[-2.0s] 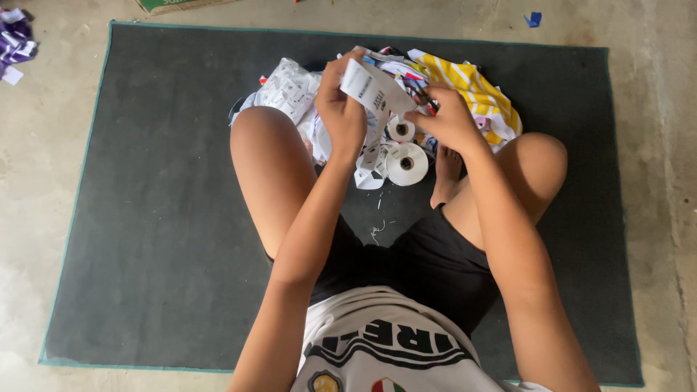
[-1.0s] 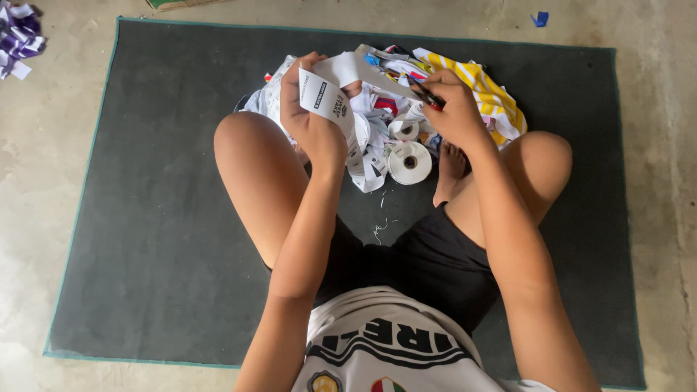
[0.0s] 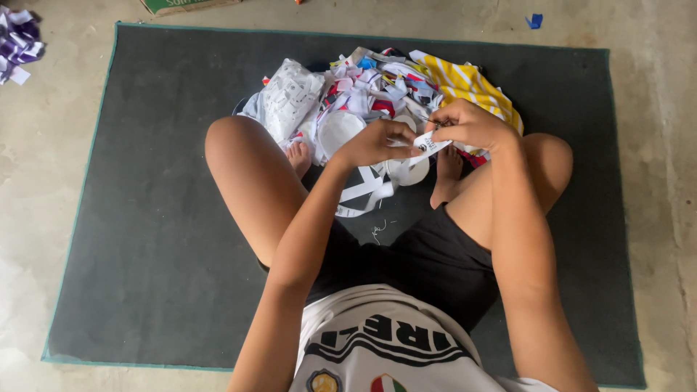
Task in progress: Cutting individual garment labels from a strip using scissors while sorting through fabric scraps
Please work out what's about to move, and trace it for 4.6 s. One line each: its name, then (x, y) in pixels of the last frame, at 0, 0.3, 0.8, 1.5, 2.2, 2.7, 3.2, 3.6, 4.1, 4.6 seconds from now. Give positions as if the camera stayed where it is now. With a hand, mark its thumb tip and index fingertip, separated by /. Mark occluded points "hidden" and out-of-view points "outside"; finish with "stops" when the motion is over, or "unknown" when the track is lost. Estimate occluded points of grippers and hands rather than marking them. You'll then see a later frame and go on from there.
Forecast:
white printed label strip: (426, 145) (413, 142) (393, 130) (449, 111) (381, 114) (408, 139) (435, 120) (400, 139) (426, 123) (448, 109)
red-handled thread snips: (439, 123) (459, 101) (420, 147) (509, 71) (433, 115) (467, 99) (509, 70) (448, 106) (492, 74) (535, 67)
left hand: (420, 155)/(420, 145) (421, 141)/(416, 138) (394, 86)/(386, 99) (438, 156)/(439, 161) (375, 74)/(385, 79) (409, 85)/(440, 115) (426, 144)/(434, 147) (422, 121)/(419, 134) (420, 141)/(426, 146) (424, 140)/(425, 153)
right hand: (432, 137)/(431, 136) (432, 110)/(427, 84) (401, 160)/(385, 151) (481, 63)/(466, 53) (408, 130)/(409, 105) (444, 110)/(437, 107) (482, 63)/(494, 49) (426, 118)/(408, 98) (464, 85)/(451, 66) (515, 46)/(501, 50)

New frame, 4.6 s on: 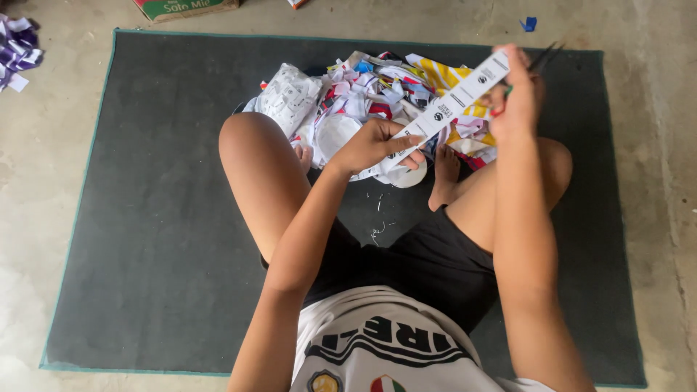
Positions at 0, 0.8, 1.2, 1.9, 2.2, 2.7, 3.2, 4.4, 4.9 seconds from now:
white printed label strip: (443, 112) (440, 112) (434, 123) (398, 130) (398, 130) (399, 129) (404, 132) stops
red-handled thread snips: (528, 70) (515, 66) (487, 70) (441, 107) (446, 103) (451, 106) (441, 120) (431, 117) (429, 116)
left hand: (419, 143)/(421, 156) (419, 141)/(421, 150) (421, 149)/(419, 160) (407, 128)/(408, 105) (408, 132)/(393, 68) (407, 125)/(406, 86) (406, 123)/(408, 93) (417, 132)/(420, 99) (417, 130)/(419, 98)
right hand: (507, 50)/(494, 54) (485, 59)/(479, 62) (460, 75)/(448, 72) (431, 115)/(433, 119) (444, 112)/(439, 111) (438, 109)/(446, 106) (430, 125)/(449, 129) (434, 119)/(441, 129) (434, 119)/(441, 126)

